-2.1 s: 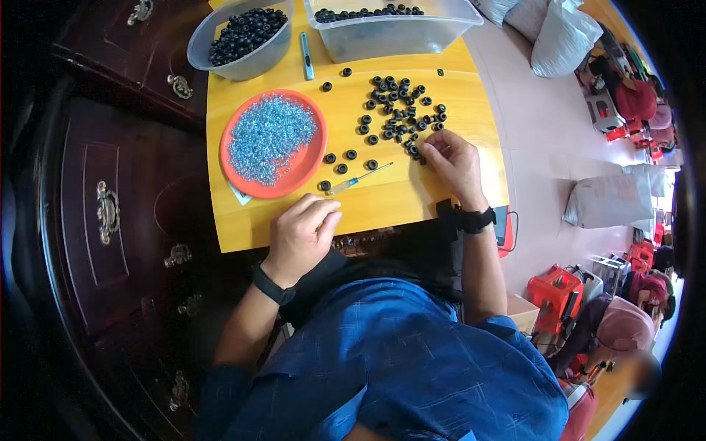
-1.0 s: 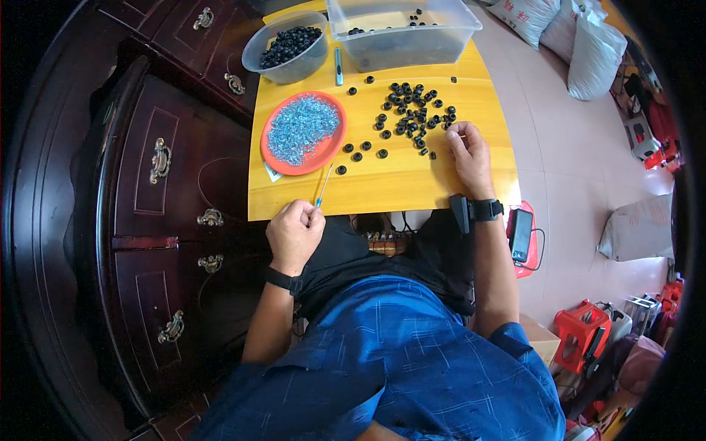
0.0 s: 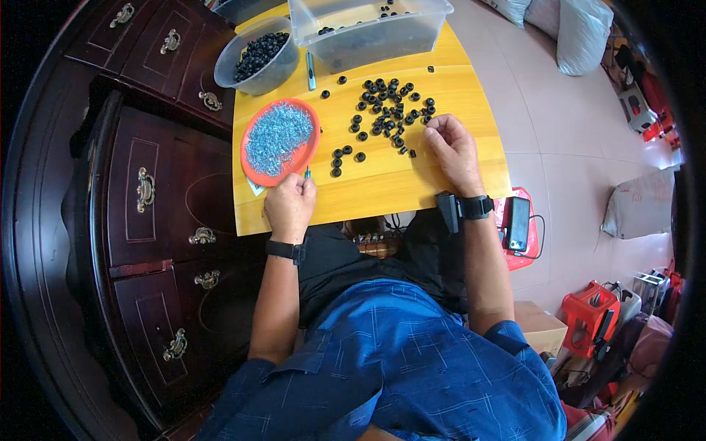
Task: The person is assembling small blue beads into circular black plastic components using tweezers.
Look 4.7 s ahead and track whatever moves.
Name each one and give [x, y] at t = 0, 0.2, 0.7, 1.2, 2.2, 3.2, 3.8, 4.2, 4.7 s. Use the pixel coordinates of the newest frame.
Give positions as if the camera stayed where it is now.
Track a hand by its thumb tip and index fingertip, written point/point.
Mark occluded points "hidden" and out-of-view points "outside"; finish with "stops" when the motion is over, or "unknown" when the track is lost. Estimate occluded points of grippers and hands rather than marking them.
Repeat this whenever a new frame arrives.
small screwdriver: [308, 168] [310, 159] [328, 152] [333, 156] stops
black plastic ring: [360, 157] [360, 157] [360, 157] [360, 157] [360, 157] [369, 189] [390, 181] [423, 172] [427, 166]
small black plastic insert: [403, 151] [403, 151] [403, 151] [403, 151] [403, 151] [403, 151] [403, 151] [403, 151] [385, 160]
left hand: [308, 181]/[302, 187] [312, 171]/[307, 178] [328, 166]/[324, 170] [326, 169]/[326, 165] [347, 211]/[347, 209] [361, 192]/[360, 188] [383, 188]/[385, 175] [398, 158]/[404, 144] [394, 155]/[395, 150]
right hand: [427, 131]/[429, 131] [426, 131]/[428, 130] [426, 130]/[428, 129] [428, 129]/[429, 130] [356, 188]/[360, 185] [376, 191]/[375, 181] [397, 179]/[390, 175] [435, 170]/[418, 164] [439, 167]/[419, 159]

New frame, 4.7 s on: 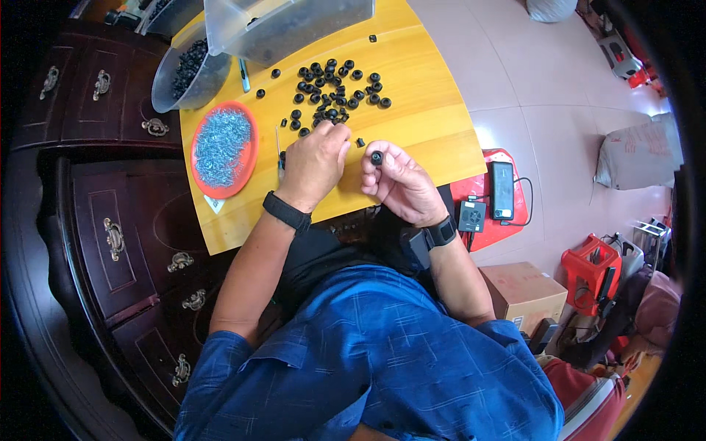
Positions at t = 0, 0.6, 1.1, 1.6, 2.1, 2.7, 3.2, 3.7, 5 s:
black plastic ring: [376, 158] [340, 171] [328, 177] [321, 183] [319, 183] [318, 188] [313, 206] [315, 210] [313, 212]
small black plastic insert: [330, 157] [305, 179] [298, 187] [311, 188] [308, 191] [311, 192] hidden hidden hidden
left hand: [345, 145]/[346, 138] [307, 180]/[305, 172] [298, 192]/[296, 184] [309, 194]/[306, 187] [308, 196]/[302, 189] [310, 199]/[306, 190] [311, 220]/[315, 196] [318, 221]/[318, 203] [316, 218]/[313, 205]
right hand: [392, 155]/[369, 148] [359, 164]/[346, 161] [342, 168]/[327, 166] [337, 178]/[320, 173] [335, 176]/[319, 172] [330, 184]/[318, 177] [321, 196]/[326, 191] [323, 203]/[333, 198] [321, 203]/[327, 200]

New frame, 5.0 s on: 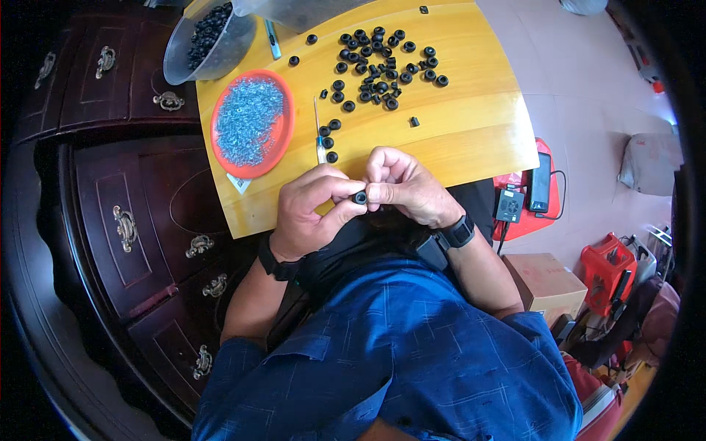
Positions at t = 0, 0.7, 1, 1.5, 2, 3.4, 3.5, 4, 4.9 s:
black plastic ring: [360, 197] [355, 199] [329, 196] hidden hidden hidden hidden hidden hidden
black plastic ring: [332, 157] [332, 157] [332, 157] [332, 157] [332, 157] [332, 157] [332, 157] [334, 151] [351, 186]
left hand: [362, 204]/[361, 189] [357, 205]/[354, 192] [331, 206]/[330, 190] [230, 109]/[229, 104] [274, 138]/[277, 134] [326, 195]/[326, 195] [327, 197]/[327, 196] [323, 205]/[325, 203] [344, 189]/[341, 185]
right hand: [371, 188]/[375, 184] [361, 193]/[373, 187] [342, 196]/[350, 191] [359, 166]/[362, 166] unknown

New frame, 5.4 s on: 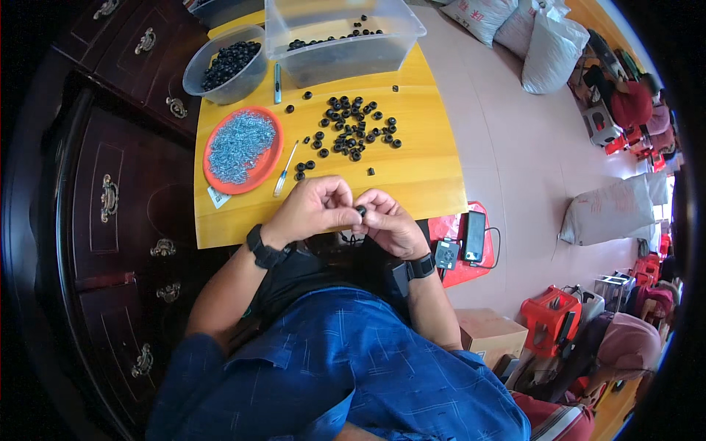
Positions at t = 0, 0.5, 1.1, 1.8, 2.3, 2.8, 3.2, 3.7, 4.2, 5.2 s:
black plastic ring: [361, 211] [398, 190] [357, 195] [332, 207] [330, 206] [329, 210] [316, 231] [300, 235] [295, 237] [263, 187]
small black plastic insert: [371, 172] [354, 181] [331, 195] [322, 210] [323, 208] hidden hidden hidden hidden hidden
left hand: [356, 210]/[347, 206] [369, 183]/[369, 175] [329, 200]/[329, 190] [325, 214]/[321, 204] [325, 211]/[321, 202] [326, 222]/[323, 205] [320, 249]/[325, 221] [309, 247]/[304, 224] [304, 247]/[295, 229] [268, 193]/[267, 182]
right hand: [370, 214]/[360, 202] [407, 193]/[398, 184] [370, 195]/[356, 186] [345, 204]/[332, 198] [344, 203]/[333, 196] [342, 208]/[331, 200] [327, 226]/[335, 217] [312, 228]/[325, 221] [303, 229]/[312, 225] [306, 219]/[311, 216]

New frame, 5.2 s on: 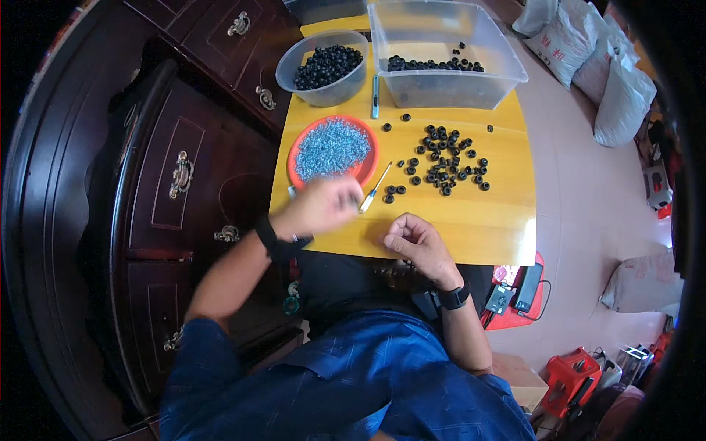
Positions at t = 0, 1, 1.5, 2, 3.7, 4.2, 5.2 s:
black plastic ring: [446, 191] [444, 190] [446, 193] [411, 221] [464, 213] stops
left hand: [355, 205]/[357, 195] [340, 177]/[340, 176] [343, 172]/[345, 171] [399, 219]/[403, 217] [451, 214]/[454, 209] [444, 192]/[443, 185] [447, 187]/[443, 183]
right hand: [387, 239]/[392, 238] [441, 195]/[448, 185] [449, 194]/[449, 189] [418, 220]/[417, 212] [464, 213]/[457, 205] [468, 214]/[461, 206] [471, 213]/[465, 205]

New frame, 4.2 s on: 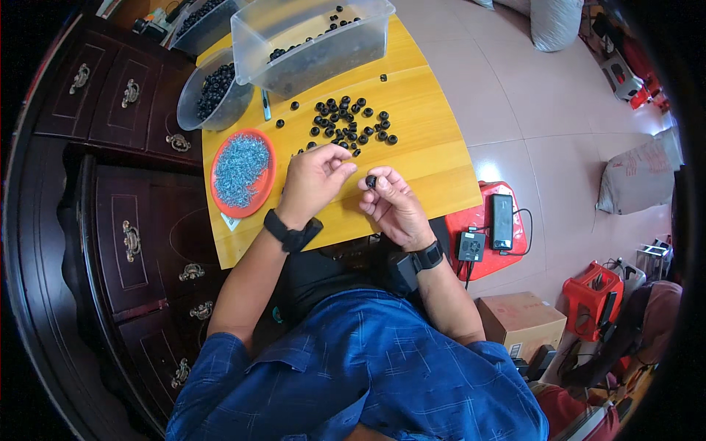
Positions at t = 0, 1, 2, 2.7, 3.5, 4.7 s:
black plastic ring: [371, 181] [375, 178] [340, 191] [329, 200] [322, 219] [303, 237]
small black plastic insert: [356, 152] [360, 155] [326, 204] [319, 207] hidden hidden
left hand: [351, 166]/[348, 159] [358, 158]/[353, 155] [323, 205]/[323, 199] [323, 213]/[315, 206] [324, 235]/[322, 210] [310, 247]/[302, 226]
right hand: [382, 179]/[372, 173] [386, 176]/[377, 171] [352, 191]/[342, 185] [342, 195]/[332, 192] [331, 210]/[328, 209] [317, 223]/[320, 221]

